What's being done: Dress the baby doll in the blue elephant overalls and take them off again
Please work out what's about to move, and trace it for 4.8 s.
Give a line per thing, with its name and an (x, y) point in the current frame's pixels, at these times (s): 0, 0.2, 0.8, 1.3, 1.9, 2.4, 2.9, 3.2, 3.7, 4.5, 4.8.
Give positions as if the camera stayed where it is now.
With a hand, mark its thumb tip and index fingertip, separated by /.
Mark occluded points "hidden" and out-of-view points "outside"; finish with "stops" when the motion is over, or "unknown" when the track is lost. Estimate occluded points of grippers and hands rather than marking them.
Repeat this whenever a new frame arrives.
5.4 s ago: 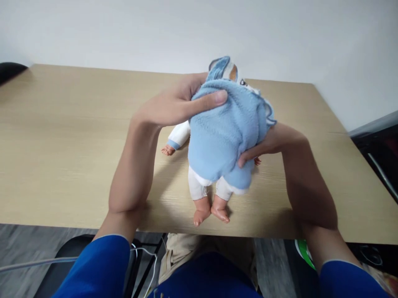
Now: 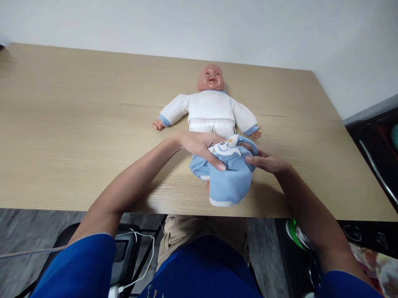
blue elephant overalls: (227, 170) (227, 168) (228, 165) (229, 156) (231, 180) (229, 179) (229, 169) (226, 163) (217, 166) (214, 159) (213, 160)
left hand: (224, 177)/(228, 165) (225, 175)/(228, 166) (219, 178)/(218, 168) (218, 175)/(222, 160) (225, 179)/(229, 163) (222, 181)/(229, 160) (224, 177)/(231, 157) (221, 171)/(222, 157) (207, 168)/(201, 152) (195, 162)/(194, 156) (192, 145)/(191, 147)
right hand: (242, 161)/(226, 150) (241, 182)/(222, 165) (257, 188)/(227, 168) (237, 158)/(236, 154) (232, 189)/(236, 174) (236, 188)/(238, 179) (238, 176)/(244, 163) (235, 169)/(237, 160) (240, 162)/(243, 159) (229, 145)/(224, 142) (231, 142)/(230, 147)

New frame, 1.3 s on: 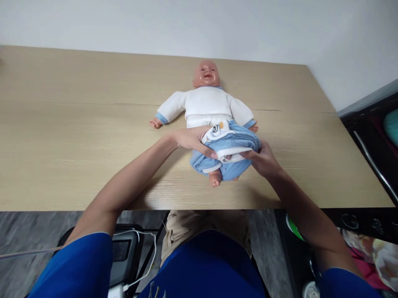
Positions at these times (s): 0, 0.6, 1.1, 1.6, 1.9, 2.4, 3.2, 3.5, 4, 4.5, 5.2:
blue elephant overalls: (226, 149) (230, 174) (228, 174) (227, 163) (224, 157) (215, 161) (212, 154) (211, 155) (209, 146) (209, 141) (208, 140)
baby doll in white: (208, 115) (208, 115) (209, 118) (210, 118) (210, 118) (204, 120) (204, 120) (204, 120) (204, 120) (204, 120) (206, 129)
left hand: (216, 167)/(220, 154) (224, 173)/(227, 157) (221, 176)/(228, 155) (223, 170)/(228, 151) (219, 165)/(220, 152) (206, 163)/(199, 148) (194, 157)/(192, 152) (190, 141)/(189, 143) (188, 134)/(182, 124) (191, 123)/(187, 129) (190, 111)/(188, 113)
right hand: (234, 151)/(233, 148) (231, 182)/(235, 168) (236, 182)/(237, 173) (237, 170)/(242, 157) (234, 162)/(235, 154) (238, 155)/(241, 153) (226, 139)/(222, 137) (228, 136)/(228, 142) (224, 129)/(227, 128) (230, 122)/(233, 130) (224, 113)/(230, 119)

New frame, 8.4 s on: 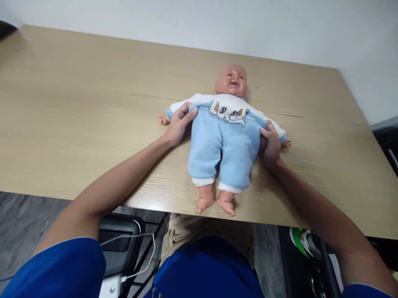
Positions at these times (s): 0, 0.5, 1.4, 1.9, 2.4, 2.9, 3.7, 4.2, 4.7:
left hand: (198, 106)/(193, 115) (197, 102)/(194, 112) (190, 108)/(191, 111) (178, 101)/(182, 107) (181, 104)/(185, 109) unknown
right hand: (257, 130)/(262, 131) (250, 78)/(252, 88) (202, 95)/(193, 86) (195, 101)/(197, 97) (205, 92)/(214, 98) (209, 88)/(215, 98) (219, 85)/(219, 97) (221, 81)/(222, 95) (221, 87)/(227, 99)

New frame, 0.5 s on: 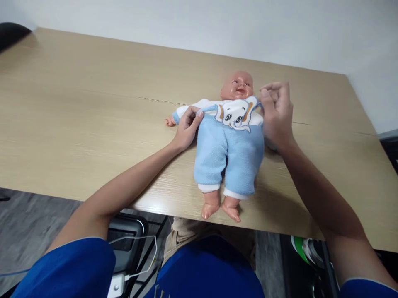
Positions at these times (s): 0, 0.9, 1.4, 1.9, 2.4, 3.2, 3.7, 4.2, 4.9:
blue elephant overalls: (229, 144) (228, 149) (225, 151) (226, 146) (224, 145) (226, 144) (225, 145) (228, 147) (228, 144)
left hand: (205, 110)/(201, 118) (198, 116)/(198, 117) (188, 110)/(189, 113) (190, 111)/(192, 114) unknown
right hand: (258, 88)/(259, 97) (209, 101)/(201, 92) (203, 108)/(205, 104) (213, 101)/(221, 105) (218, 96)/(222, 105) (227, 94)/(226, 103) (230, 90)/(229, 102) (228, 95)/(233, 106) (263, 142)/(271, 129)

